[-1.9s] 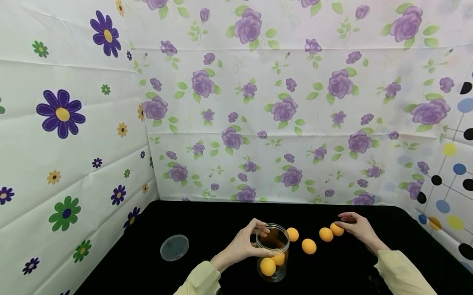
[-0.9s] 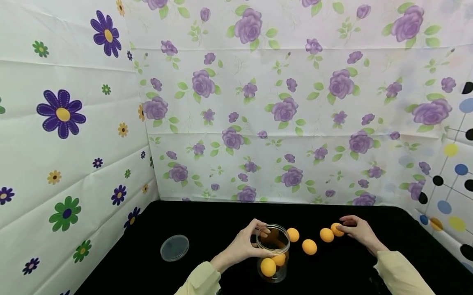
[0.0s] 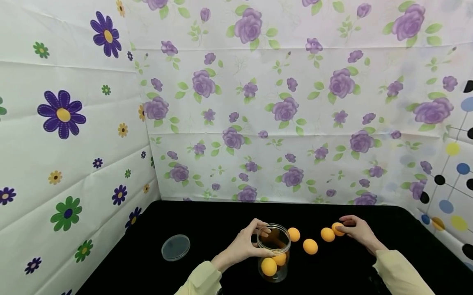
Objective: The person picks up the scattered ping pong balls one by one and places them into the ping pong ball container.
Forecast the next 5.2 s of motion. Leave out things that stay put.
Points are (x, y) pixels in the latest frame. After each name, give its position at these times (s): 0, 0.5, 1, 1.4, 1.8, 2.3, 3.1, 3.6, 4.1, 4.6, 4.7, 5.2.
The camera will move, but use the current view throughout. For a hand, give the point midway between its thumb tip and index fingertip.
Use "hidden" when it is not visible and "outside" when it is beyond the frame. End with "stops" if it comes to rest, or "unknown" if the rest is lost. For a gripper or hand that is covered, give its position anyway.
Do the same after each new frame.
orange ping pong ball: (338, 229) (338, 229) (338, 229) (338, 229) (343, 229) (341, 228) (332, 223) (325, 219) (316, 215) (307, 214) (306, 214) (297, 216)
right hand: (333, 222) (332, 222) (330, 224) (332, 224) (335, 224) (333, 222) (326, 216) (319, 213) (311, 209) (303, 209) (301, 209) (292, 210)

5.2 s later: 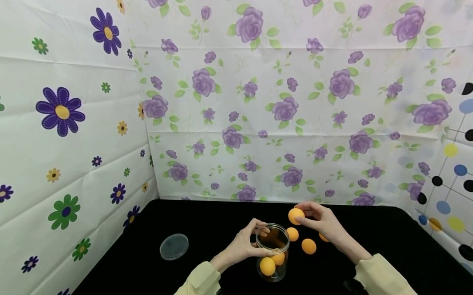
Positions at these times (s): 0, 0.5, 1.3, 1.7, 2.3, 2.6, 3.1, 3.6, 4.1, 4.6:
orange ping pong ball: (296, 216) (288, 218) (281, 221) (276, 225) (279, 260) stops
right hand: (292, 210) (284, 212) (278, 214) (276, 215) (279, 213) (284, 212) (293, 212) (302, 213) (313, 213) (317, 213)

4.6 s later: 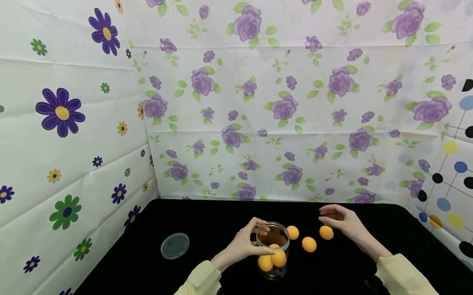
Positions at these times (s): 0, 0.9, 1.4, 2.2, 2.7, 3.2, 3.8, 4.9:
right hand: (317, 211) (320, 213) (321, 215) (322, 219) (322, 223) (320, 224) (318, 226) (316, 223)

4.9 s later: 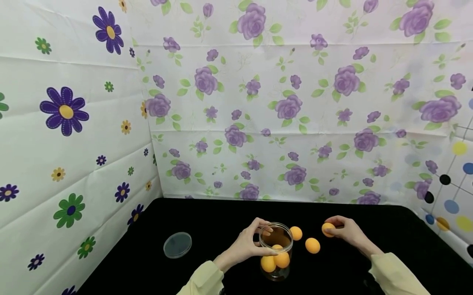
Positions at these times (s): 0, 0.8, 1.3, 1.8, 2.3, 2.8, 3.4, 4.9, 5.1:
orange ping pong ball: (329, 229) (322, 223) (315, 220) (310, 219) (305, 218) (301, 218) (296, 217) (282, 220) (281, 221)
right hand: (320, 224) (314, 216) (307, 214) (303, 213) (298, 212) (294, 212) (289, 211) (276, 213) (275, 214)

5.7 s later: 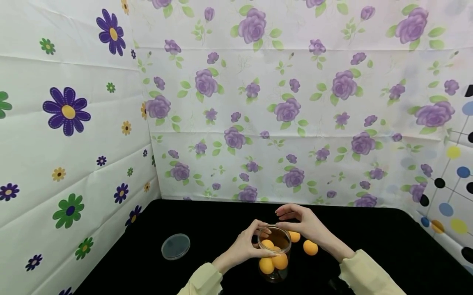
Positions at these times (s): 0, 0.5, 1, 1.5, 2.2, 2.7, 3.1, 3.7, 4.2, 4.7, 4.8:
right hand: (273, 216) (281, 215) (291, 218) (299, 221) (305, 226) (307, 230) (306, 233) (305, 237) (304, 240) stops

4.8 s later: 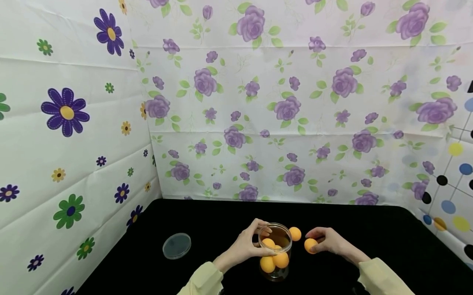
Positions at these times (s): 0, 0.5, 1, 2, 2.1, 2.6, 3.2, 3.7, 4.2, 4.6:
orange ping pong ball: (311, 246) (312, 245) (312, 238) (307, 228) (307, 228) (305, 224) (302, 220) (299, 219) (294, 219) (291, 218)
right hand: (304, 241) (304, 240) (304, 233) (300, 223) (300, 222) (300, 219) (296, 215) (294, 215) (289, 213) (286, 212)

